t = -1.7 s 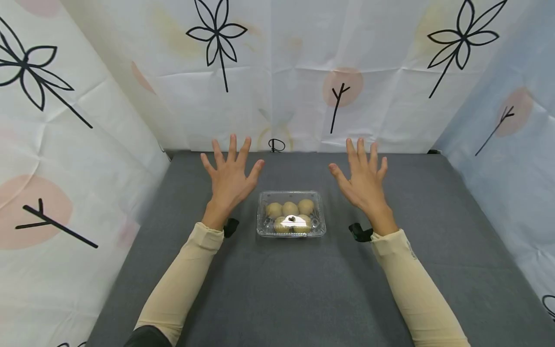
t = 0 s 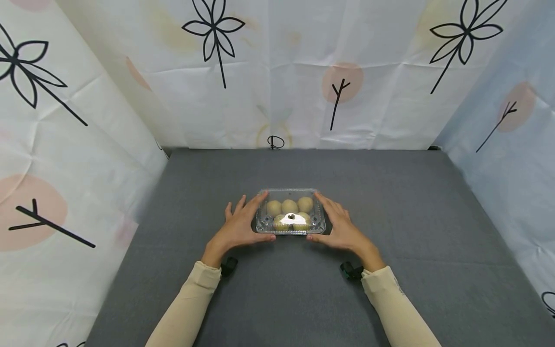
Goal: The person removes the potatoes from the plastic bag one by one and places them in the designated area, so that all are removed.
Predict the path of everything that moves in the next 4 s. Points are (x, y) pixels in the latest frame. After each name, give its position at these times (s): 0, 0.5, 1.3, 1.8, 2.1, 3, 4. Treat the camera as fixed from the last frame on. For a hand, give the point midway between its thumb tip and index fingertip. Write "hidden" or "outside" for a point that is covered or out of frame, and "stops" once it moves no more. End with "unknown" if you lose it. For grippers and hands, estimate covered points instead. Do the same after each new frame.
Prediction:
clear plastic clamshell box: (290, 212) (290, 206) (288, 197) stops
small yellow potato: (302, 222) (301, 215) (300, 207) stops
small yellow potato: (305, 204) (304, 199) (304, 191) stops
right hand: (310, 216) (309, 210) (306, 201) (307, 202) (307, 202) (310, 201) (311, 191)

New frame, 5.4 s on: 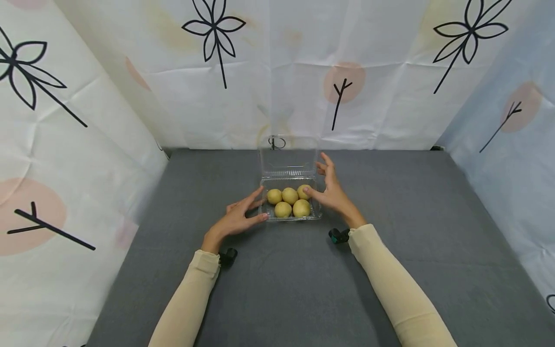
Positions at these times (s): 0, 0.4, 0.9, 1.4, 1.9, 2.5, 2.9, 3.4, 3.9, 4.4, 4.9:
right hand: (313, 170) (311, 170) (311, 176) (312, 185) (306, 196) (303, 203) (301, 205) (298, 208) stops

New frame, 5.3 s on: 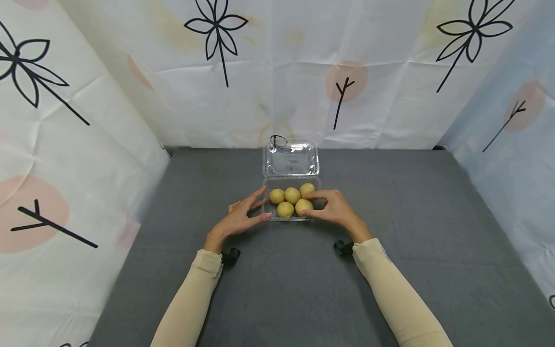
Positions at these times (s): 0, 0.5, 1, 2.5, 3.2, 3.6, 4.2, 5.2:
small yellow potato: (304, 207) (306, 206) (307, 204) (321, 194) (347, 183) stops
right hand: (301, 207) (303, 206) (305, 204) (321, 193) (345, 180) stops

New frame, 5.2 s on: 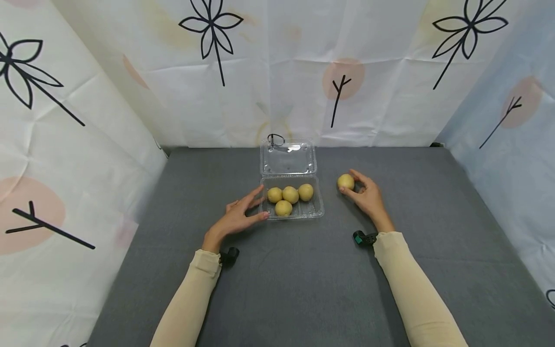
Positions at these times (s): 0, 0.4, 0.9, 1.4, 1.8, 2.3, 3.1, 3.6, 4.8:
right hand: (346, 180) (350, 176) (335, 179) (307, 194) (304, 192) (302, 194) stops

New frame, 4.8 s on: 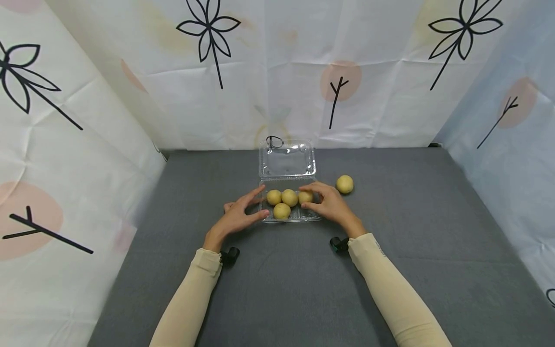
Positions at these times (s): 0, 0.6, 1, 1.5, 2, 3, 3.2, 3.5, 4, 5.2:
small yellow potato: (305, 198) (306, 197) (307, 197) (309, 198) (313, 196) (333, 192) (336, 191) (341, 191) (350, 190) (362, 187)
right hand: (299, 198) (301, 197) (302, 198) (304, 198) (310, 196) (330, 190) (332, 190) (338, 189) (347, 188) (362, 184)

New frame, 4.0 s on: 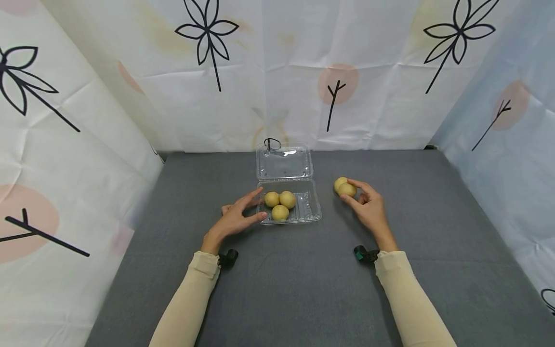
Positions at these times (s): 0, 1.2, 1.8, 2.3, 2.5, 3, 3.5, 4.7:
small yellow potato: (348, 192) (360, 189) stops
right hand: (345, 190) (360, 185) stops

